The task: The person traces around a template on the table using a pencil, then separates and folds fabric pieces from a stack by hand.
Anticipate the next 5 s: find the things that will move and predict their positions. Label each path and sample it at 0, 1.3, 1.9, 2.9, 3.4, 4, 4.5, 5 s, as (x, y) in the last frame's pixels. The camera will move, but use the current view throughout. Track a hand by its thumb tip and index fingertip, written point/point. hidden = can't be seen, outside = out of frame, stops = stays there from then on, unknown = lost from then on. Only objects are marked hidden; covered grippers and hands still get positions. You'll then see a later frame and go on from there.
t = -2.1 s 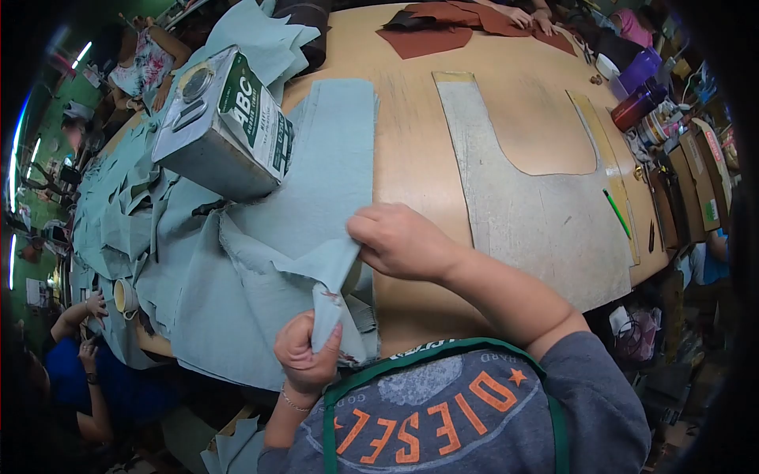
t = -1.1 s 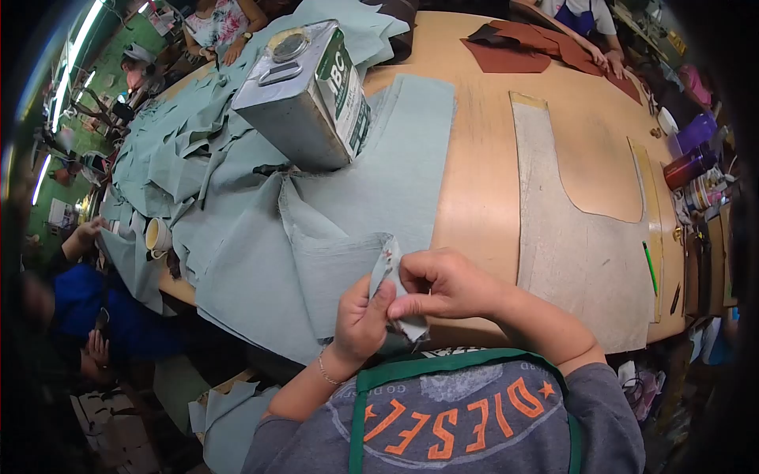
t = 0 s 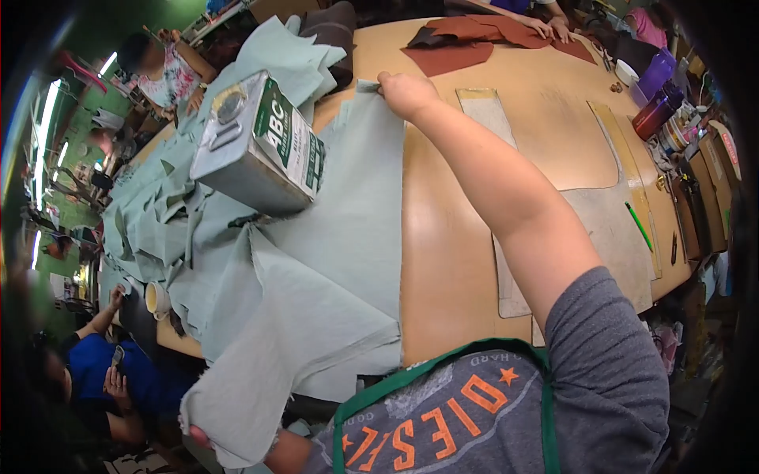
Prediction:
stack of pale green fabric pieces: (326, 261) (330, 260) (336, 258) (304, 279) (304, 277) (302, 301) (329, 302) (357, 293)
left hand: (202, 427)/(201, 394) (361, 313)/(374, 306) (363, 299)/(365, 308) (134, 399)/(126, 388) (145, 413)/(129, 379) (127, 381)/(120, 343) (261, 260)/(258, 251) (315, 238)/(312, 243)
right hand: (383, 91)/(391, 89) (370, 319)/(388, 313) (392, 283)/(414, 274) (431, 126)/(428, 121) (416, 113)/(412, 107) (346, 388)/(344, 358) (389, 388)/(360, 372) (434, 397)/(411, 376)

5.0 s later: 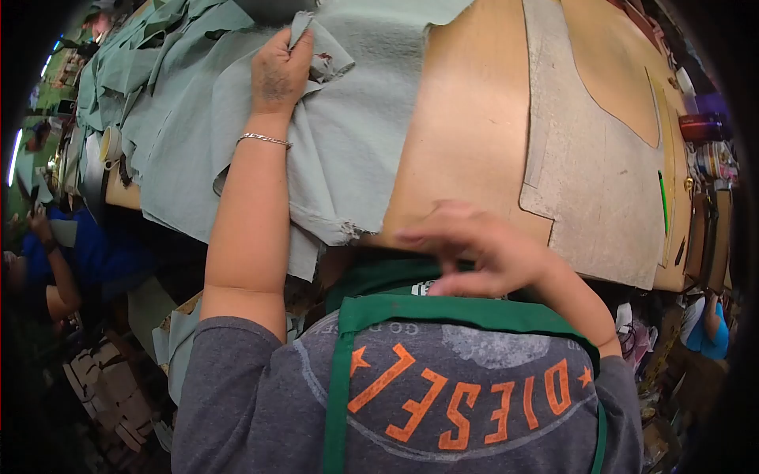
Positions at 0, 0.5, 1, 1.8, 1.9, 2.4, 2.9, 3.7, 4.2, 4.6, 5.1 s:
stack of pale green fabric pieces: (344, 118) (357, 111) (347, 108) (340, 71) (329, 65) (328, 61) (295, 37) (305, 35) (269, 66) (254, 70) (265, 122)
left hand: (310, 32)/(303, 44) (309, 31)/(301, 44) (308, 30)/(300, 43) (259, 45)/(271, 34) (241, 73)/(254, 53) (257, 80)/(273, 57) (295, 54)/(293, 56) (309, 56)/(314, 70) (101, 217)/(89, 204) (74, 276)/(70, 266) (65, 260)/(64, 248)
right hand: (428, 284)/(401, 239) (379, 224)/(374, 188) (371, 294)/(373, 276) (467, 130)/(469, 122) (474, 48)/(480, 57) outside (308, 85)/(343, 90) (339, 65)/(362, 63) outside outside (340, 199)/(324, 190)

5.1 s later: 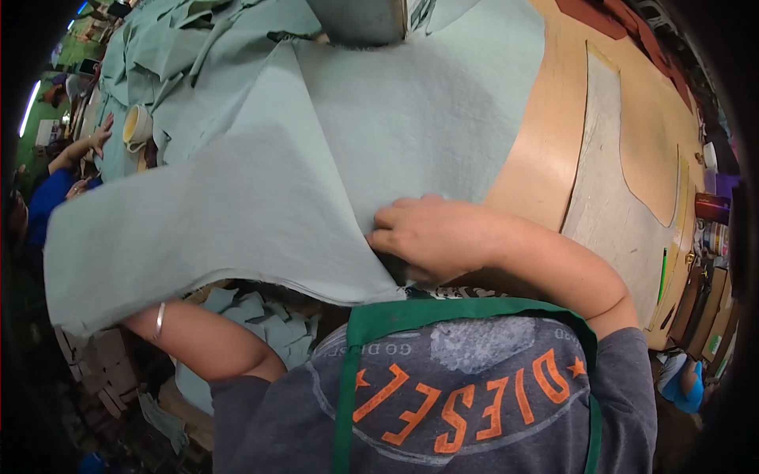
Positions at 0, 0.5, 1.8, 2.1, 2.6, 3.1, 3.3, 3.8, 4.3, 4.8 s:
stack of pale green fabric pieces: (338, 166) (371, 181) (389, 138) (381, 138) (369, 147) (388, 124) (402, 123) (418, 132) (415, 130) (476, 125)
left hand: (88, 265)/(85, 249) (234, 64)/(259, 55) (332, 211)/(320, 227) (264, 228)/(263, 235) (109, 279)/(109, 260) (275, 272)/(260, 235) (380, 213)/(388, 203) (426, 216)/(428, 219) (434, 217)/(431, 215) (433, 224)/(434, 196)
right hand: (407, 265)/(391, 250) (415, 324)/(414, 305) (396, 200)/(412, 194) (440, 172)/(458, 173) (543, 12)/(546, 15) (364, 278)/(409, 217) (387, 273)/(426, 240) (433, 236)/(452, 228) (439, 234)/(455, 230) (457, 261)/(472, 241)

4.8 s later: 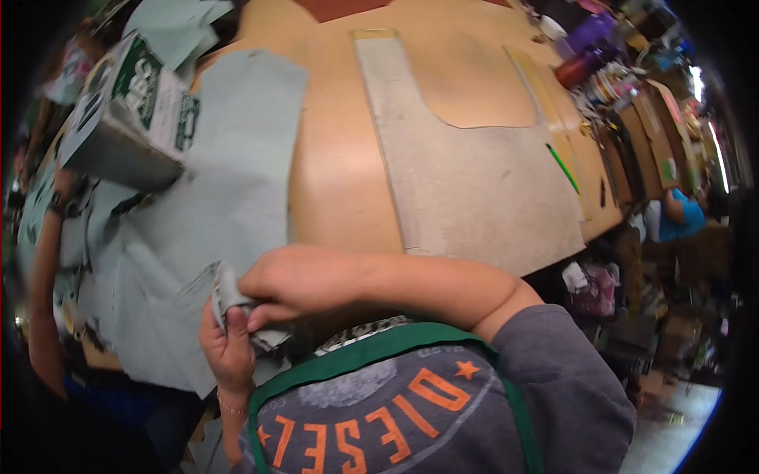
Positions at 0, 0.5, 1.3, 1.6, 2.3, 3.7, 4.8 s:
stack of pale green fabric pieces: (219, 219) (218, 217) (195, 258) (194, 257) (183, 254) (172, 278) (193, 273)
left hand: (232, 308)/(233, 284) (236, 310)/(232, 293) (116, 388)/(112, 371) (117, 394)/(112, 371) (215, 277)/(244, 268) (118, 447)/(106, 419) (105, 425)/(99, 405)
right hand: (257, 325)/(273, 300) (267, 308)/(278, 290) (233, 49)/(235, 49) (230, 49)/(241, 38) (238, 291)/(265, 281) (238, 68)/(245, 53) (284, 111)/(296, 106)

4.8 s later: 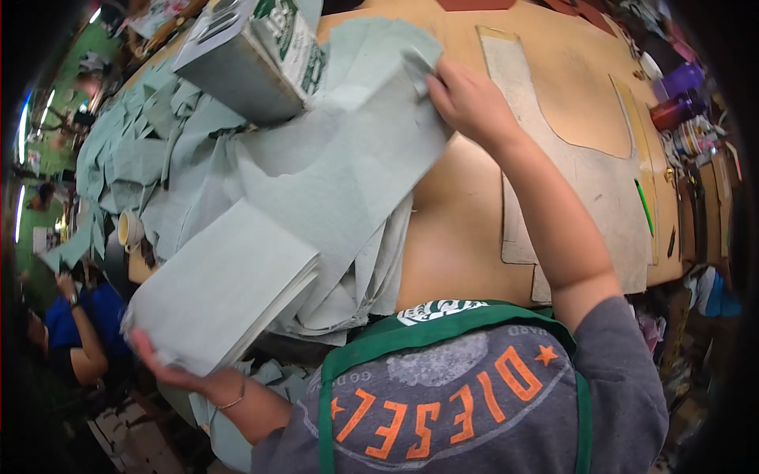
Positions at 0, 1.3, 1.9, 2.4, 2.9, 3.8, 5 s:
stack of pale green fabric pieces: (314, 201) (347, 238) (362, 241) (351, 232) (355, 227) stops
left hand: (137, 336)/(136, 315) (336, 194)/(321, 206) (328, 202)/(340, 182) (369, 204)/(350, 192) (389, 242)/(353, 230) (378, 255)/(355, 239) (377, 248)/(355, 241)
right hand: (432, 80)/(443, 79) (401, 335)/(393, 310) (395, 304)/(388, 283) (416, 338)/(415, 332) (395, 323)/(382, 287) (403, 316)/(400, 282) (404, 305)/(404, 291)

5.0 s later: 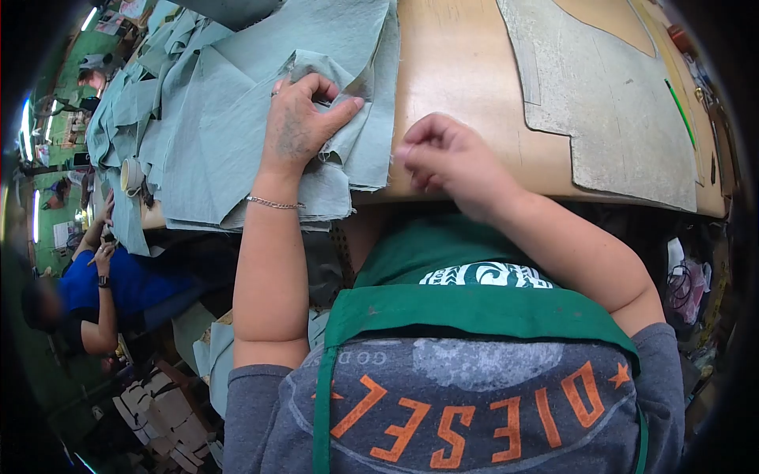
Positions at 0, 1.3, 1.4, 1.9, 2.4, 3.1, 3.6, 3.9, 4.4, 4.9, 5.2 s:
stack of pale green fabric pieces: (326, 77) (327, 72) (328, 71) (323, 69) (325, 70) (324, 77) (327, 75) (320, 64) (304, 53) (299, 35) (281, 5)
left hand: (358, 104)/(332, 100) (356, 107)/(333, 102) (356, 107)/(332, 102) (342, 108)/(340, 106) (370, 139)/(341, 125) (345, 133)/(332, 130) (333, 118)/(331, 121) (327, 100)/(332, 100) (295, 99)/(287, 92) (286, 108)/(272, 102) (274, 70)/(248, 58)
right hand: (394, 164)/(397, 154) (380, 190)/(380, 179) (384, 177)/(385, 170) (376, 169)/(375, 152) (360, 163)/(361, 148) (378, 163)/(371, 152) (382, 202)/(362, 199) (410, 187)/(400, 181) outside outside outside

